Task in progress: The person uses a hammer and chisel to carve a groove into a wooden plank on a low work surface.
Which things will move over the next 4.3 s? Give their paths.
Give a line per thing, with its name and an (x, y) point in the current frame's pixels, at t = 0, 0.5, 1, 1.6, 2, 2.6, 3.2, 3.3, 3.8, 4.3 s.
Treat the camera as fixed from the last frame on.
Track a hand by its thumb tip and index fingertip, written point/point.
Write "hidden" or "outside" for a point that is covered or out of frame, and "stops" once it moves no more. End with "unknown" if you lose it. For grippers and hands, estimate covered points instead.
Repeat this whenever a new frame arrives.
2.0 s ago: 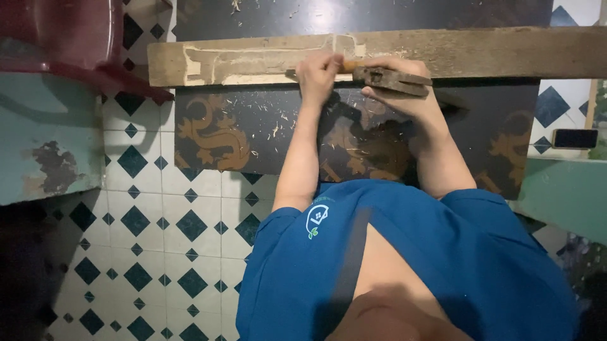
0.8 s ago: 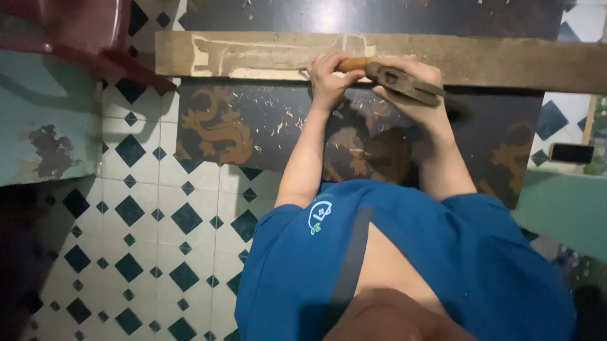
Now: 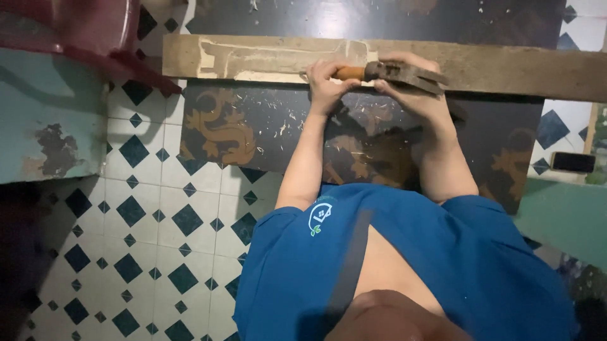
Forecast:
right hand: (374, 85)/(382, 58) (375, 95)/(381, 66) (380, 87)/(389, 58) (371, 85)/(377, 60) (370, 87)/(376, 61) (378, 89)/(385, 58) (370, 94)/(374, 68) (371, 96)/(376, 70) (372, 88)/(378, 62) (368, 79)/(373, 54)

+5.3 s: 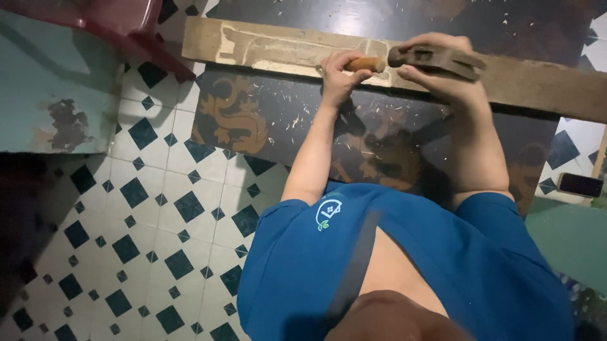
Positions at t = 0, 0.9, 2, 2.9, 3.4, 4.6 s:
claw hammer: (436, 61) (419, 51) (397, 56) (411, 52) (416, 30) (426, 58)
chisel with orange wooden handle: (354, 64) (350, 57) (332, 54) (334, 63) (345, 60) (354, 72)
left hand: (373, 78)/(365, 62) (369, 66)/(358, 53) (338, 63)/(339, 50) (348, 70)/(345, 56) (360, 70)/(356, 57) (369, 80)/(362, 68)
right hand: (400, 76)/(402, 49) (384, 70)/(391, 39) (367, 78)/(365, 51) (389, 73)/(390, 35) (398, 48)/(396, 45) (398, 70)/(413, 42)

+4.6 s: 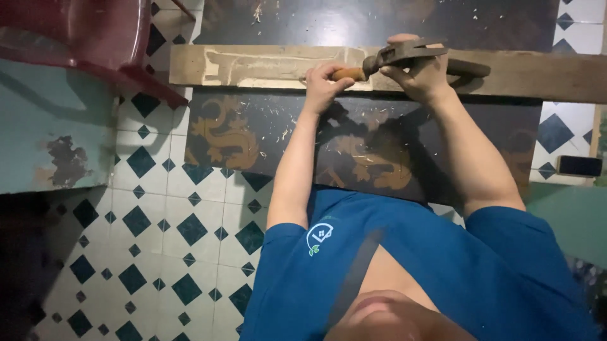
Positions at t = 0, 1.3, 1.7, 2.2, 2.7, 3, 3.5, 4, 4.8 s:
claw hammer: (408, 54) (405, 46) (403, 48) (404, 49) (409, 35) (407, 41) (400, 43) (405, 44) (399, 48)
chisel with orange wooden handle: (340, 74) (337, 62) stops
left hand: (355, 81)/(348, 69) (349, 67)/(344, 60) stops
right hand: (382, 68)/(393, 40) (370, 60)/(386, 30) (370, 66)/(385, 34) (371, 63)/(389, 31) (371, 55)/(387, 27) (375, 59)/(393, 25) (371, 57)/(386, 27) (371, 62)/(387, 30) (369, 63)/(385, 32)

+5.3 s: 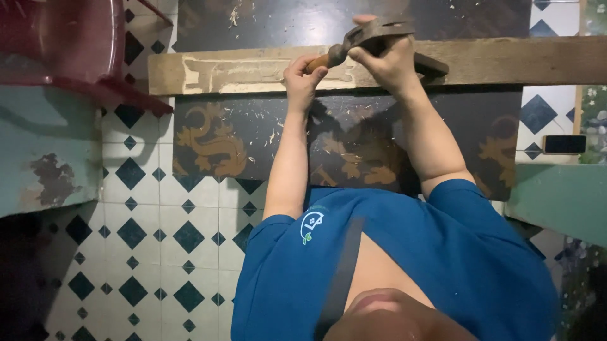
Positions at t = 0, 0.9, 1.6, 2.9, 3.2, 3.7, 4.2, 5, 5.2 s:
claw hammer: (376, 34) (375, 41) (377, 39) (381, 45) (381, 38) (372, 43) (378, 39) (378, 42) (373, 45)
right hand: (347, 54)/(357, 20) (349, 60)/(360, 33) (349, 59)/(360, 30) (353, 65)/(361, 38) (354, 57)/(364, 30) (345, 63)/(356, 34) (350, 60)/(361, 31) (352, 58)/(365, 32) (348, 63)/(360, 36)

